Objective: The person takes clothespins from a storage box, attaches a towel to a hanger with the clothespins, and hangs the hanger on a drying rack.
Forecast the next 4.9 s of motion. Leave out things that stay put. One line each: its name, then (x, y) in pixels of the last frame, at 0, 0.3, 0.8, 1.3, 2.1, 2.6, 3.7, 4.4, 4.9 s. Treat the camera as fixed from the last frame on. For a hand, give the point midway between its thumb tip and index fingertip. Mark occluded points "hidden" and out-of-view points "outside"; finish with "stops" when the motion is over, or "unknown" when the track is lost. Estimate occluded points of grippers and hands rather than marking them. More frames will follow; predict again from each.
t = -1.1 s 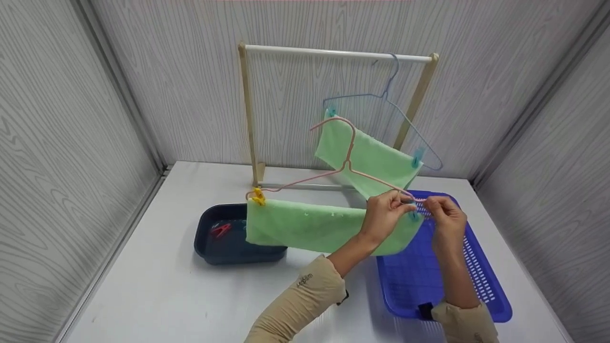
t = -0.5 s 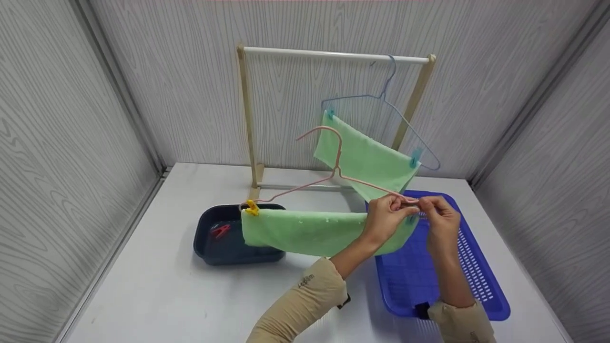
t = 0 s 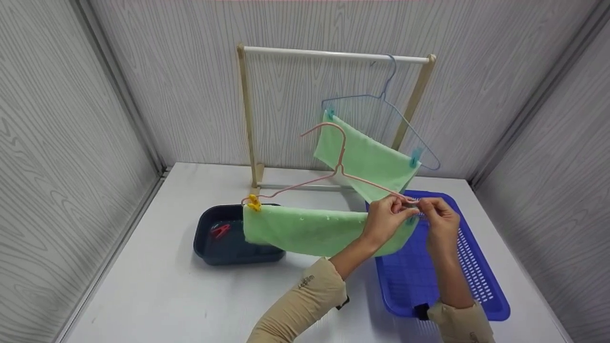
pink wire hanger: (339, 171) (345, 168) (367, 160) (383, 152) (367, 145) (360, 140) (368, 93) (360, 96) (360, 96)
light green towel: (322, 232) (324, 228) (347, 225) (358, 220) (348, 216) (344, 212) (351, 169) (345, 173) (343, 173)
yellow clothespin: (254, 203) (258, 196) (278, 180) (292, 167) (285, 161) (281, 158) (286, 116) (283, 121) (282, 121)
light blue clothespin: (415, 215) (417, 214) (431, 216) (440, 218) (425, 215) (419, 210) (426, 151) (416, 154) (415, 156)
left hand: (405, 207) (399, 207) (338, 188) (273, 157) (271, 156) (268, 154) (270, 120) (269, 127) (269, 126)
right hand: (417, 195) (423, 196) (438, 200) (449, 201) (439, 205) (436, 202) (454, 145) (439, 147) (435, 150)

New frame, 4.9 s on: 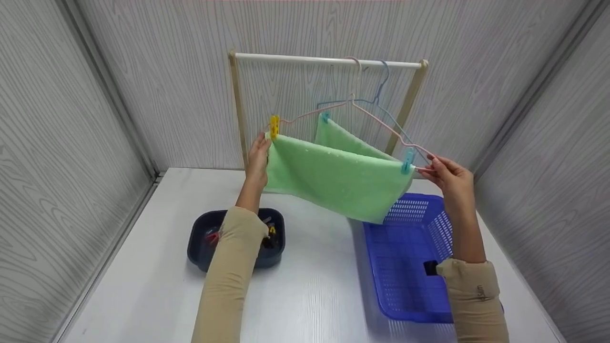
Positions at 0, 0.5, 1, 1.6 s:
yellow clothespin: (274, 128) (276, 127) (277, 124) (291, 117)
light blue clothespin: (408, 162) (408, 163) (401, 167) (388, 168)
left hand: (262, 132) (265, 132) (266, 138) (271, 151)
right hand: (428, 156) (426, 156) (419, 161) (405, 165)

